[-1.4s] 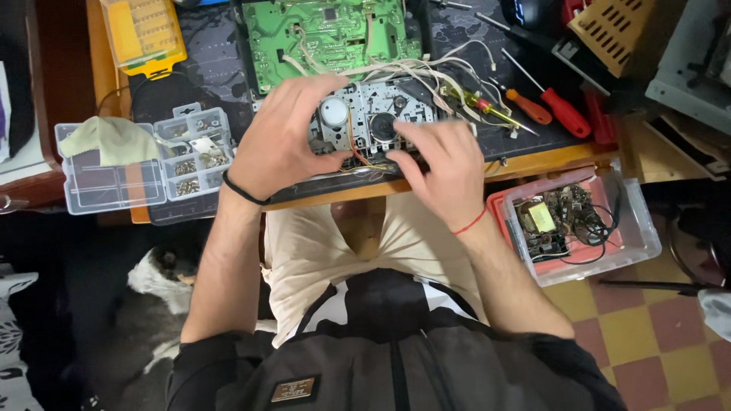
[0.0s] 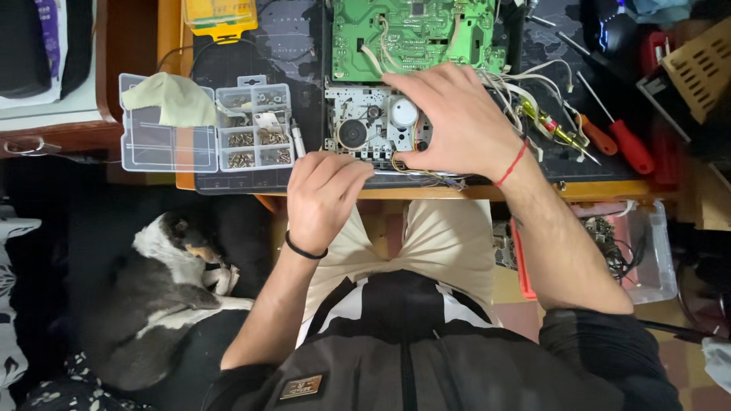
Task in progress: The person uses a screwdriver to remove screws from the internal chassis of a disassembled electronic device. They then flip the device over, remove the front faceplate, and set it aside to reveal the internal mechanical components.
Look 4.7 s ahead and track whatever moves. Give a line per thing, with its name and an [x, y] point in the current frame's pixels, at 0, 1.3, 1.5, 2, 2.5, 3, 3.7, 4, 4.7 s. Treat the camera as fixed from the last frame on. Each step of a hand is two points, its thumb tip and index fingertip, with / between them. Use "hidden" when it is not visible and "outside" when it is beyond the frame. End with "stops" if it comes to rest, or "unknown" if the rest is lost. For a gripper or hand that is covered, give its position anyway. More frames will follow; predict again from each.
left hand: [364, 166]/[369, 169] [366, 172]/[369, 171] [362, 170]/[367, 172] [325, 160]/[326, 164] [323, 164]/[327, 168] [330, 170]/[326, 170] [334, 173]/[331, 173] [334, 171]/[332, 173] [338, 174]/[337, 174]
right hand: [399, 160]/[388, 78] [395, 162]/[384, 77] [395, 160]/[386, 60] [397, 163]/[383, 73] [371, 163]/[346, 89] [370, 168]/[340, 92] [375, 163]/[334, 89] [378, 162]/[334, 75] [384, 160]/[340, 74]

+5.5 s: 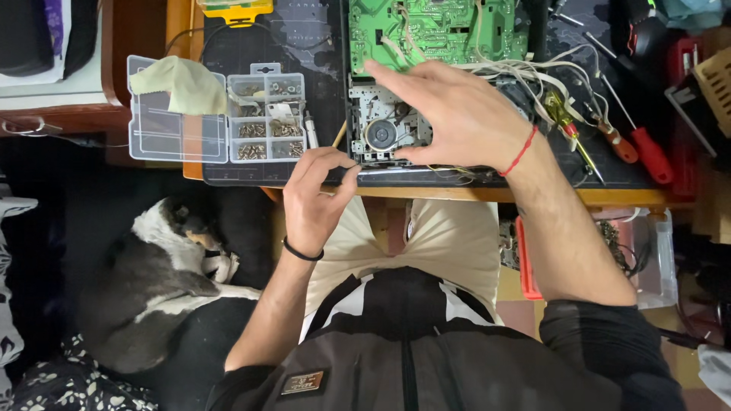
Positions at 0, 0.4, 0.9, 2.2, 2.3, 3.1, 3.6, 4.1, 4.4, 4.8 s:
silver stereo front panel with circuit board and cassette mechanism: [439, 80] [440, 80] [452, 75] stops
left hand: [354, 167]/[352, 164] [353, 165]/[347, 165] [432, 155]/[451, 89] [426, 150]/[468, 89] [424, 152]/[464, 95] [423, 150]/[460, 101] [432, 146]/[456, 107] [426, 151]/[457, 98] [422, 150]/[458, 86] [427, 149]/[457, 85]
right hand: [400, 158]/[370, 65] [459, 147]/[462, 94] [498, 166]/[537, 128] [507, 159]/[562, 107] [508, 158]/[562, 111] [510, 158]/[576, 100] [544, 146]/[566, 102] [524, 148]/[561, 98] [524, 145]/[557, 100] [510, 154]/[555, 101]

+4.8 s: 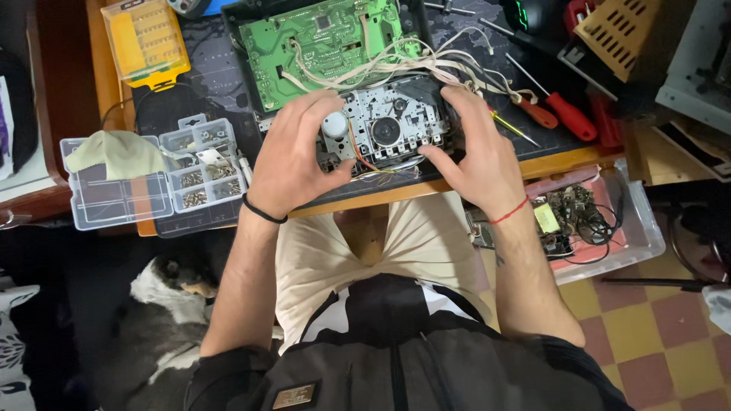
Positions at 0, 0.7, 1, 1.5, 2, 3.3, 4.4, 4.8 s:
silver stereo front panel with circuit board and cassette mechanism: [342, 90] [342, 91] [343, 92] [344, 94] [342, 90] [343, 109] [424, 41] [403, 50]
left hand: [346, 160]/[342, 98] [348, 161]/[344, 98] [349, 161]/[346, 96] [358, 171]/[343, 96] [293, 165]/[257, 127] [315, 179]/[298, 150] [311, 151]/[301, 118] [296, 148]/[272, 117]
right hand: [420, 147]/[442, 90] [424, 149]/[434, 97] [430, 140]/[443, 113] [386, 179]/[390, 173] [374, 186]/[379, 149] [375, 172]/[389, 142] [501, 88]/[554, 52] [529, 45]/[525, 10]

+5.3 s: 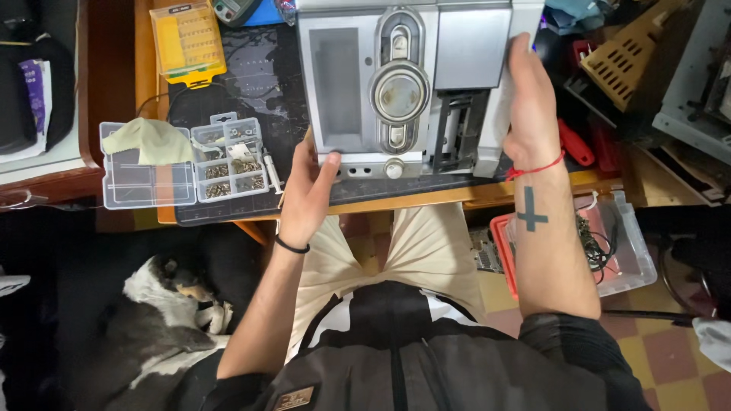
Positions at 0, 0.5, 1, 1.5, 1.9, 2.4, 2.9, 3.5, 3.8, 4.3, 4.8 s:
silver stereo front panel with circuit board and cassette mechanism: [411, 82] [396, 97] [397, 109] [399, 111] [399, 109] [399, 106] [403, 111] [400, 107] [404, 105] stops
yellow-handled screwdriver: [507, 123] [507, 123] [507, 123] [507, 123] [507, 123] [507, 123] [507, 123] [518, 134] [524, 136] [521, 133] [517, 111]
left hand: [333, 155]/[324, 131] [338, 171]/[322, 178] [341, 177]/[313, 195] [345, 174]/[314, 192] [345, 169]/[310, 192] [375, 163]/[348, 130] [457, 200]/[464, 157] [438, 186]/[457, 158] [447, 182]/[461, 155] [454, 184]/[458, 159] [451, 180]/[460, 165]
right hand: [526, 42]/[505, 29] [491, 59]/[485, 65] [479, 77]/[459, 86] [475, 84]/[473, 120] [481, 92]/[463, 91] [483, 95]/[464, 90] [515, 142]/[512, 122] [529, 151]/[528, 134] [511, 158]/[508, 148] [519, 143]/[528, 136] [511, 122]/[522, 113]

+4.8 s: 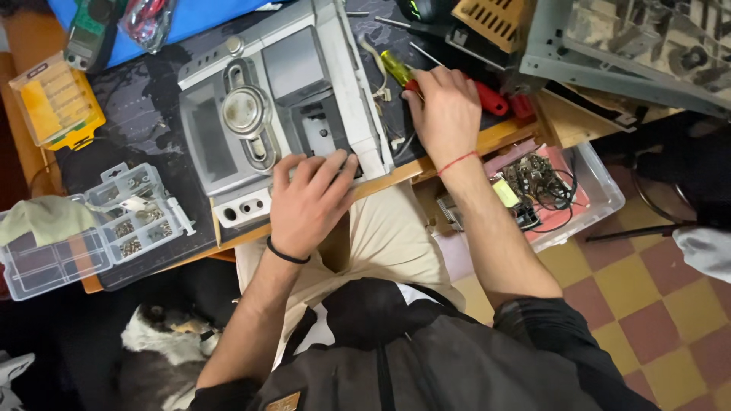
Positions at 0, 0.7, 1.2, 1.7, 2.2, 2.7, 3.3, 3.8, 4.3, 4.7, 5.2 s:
silver stereo front panel with circuit board and cassette mechanism: [283, 112] [275, 113] [271, 120] [266, 113] [263, 114] [268, 113] [270, 113] [267, 121] [274, 127] [268, 127] [276, 117]
thin wooden paintbrush: [215, 223] [215, 223] [215, 223] [194, 182] [178, 177] [169, 182] stops
left hand: [353, 178]/[353, 161] [348, 190]/[357, 174] [344, 196]/[342, 175] [210, 236]/[200, 227] [212, 226]/[202, 218] [278, 218]/[254, 195] [297, 201]/[268, 186] [253, 200]/[227, 178] [230, 195]/[206, 169] [263, 217]/[218, 187] [249, 189]/[198, 141]
right hand: [408, 94]/[415, 83] [368, 142]/[357, 126] [344, 133]/[341, 99] [354, 139]/[352, 117] [353, 138]/[344, 117] [350, 92]/[351, 60] [332, 67]/[334, 37] [342, 117]/[366, 58] [365, 138]/[402, 95] [369, 81]/[372, 58] [382, 120]/[393, 99]

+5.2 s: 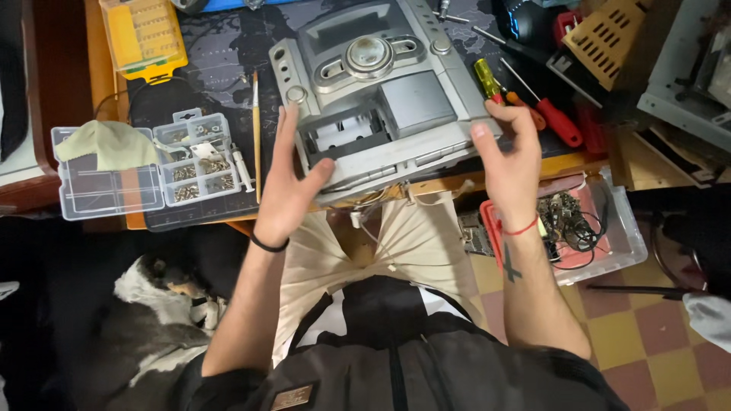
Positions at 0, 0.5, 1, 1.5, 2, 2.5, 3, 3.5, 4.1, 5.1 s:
silver stereo front panel with circuit board and cassette mechanism: [383, 97] [378, 83] [381, 89] [375, 86] [375, 83] [377, 78] stops
left hand: [339, 160]/[292, 103] [313, 137]/[295, 75] [312, 139]/[300, 105] [376, 171]/[380, 138] [376, 163]/[380, 133] [381, 159]/[384, 127] [382, 154]/[386, 124] stops
right hand: [476, 124]/[489, 106] [461, 144]/[479, 124] [433, 178]/[464, 118] [428, 169]/[458, 125] [449, 156]/[471, 110] [442, 157]/[462, 135] [446, 150]/[454, 147] [453, 146]/[456, 145] [432, 153]/[433, 161] [399, 161]/[408, 155]

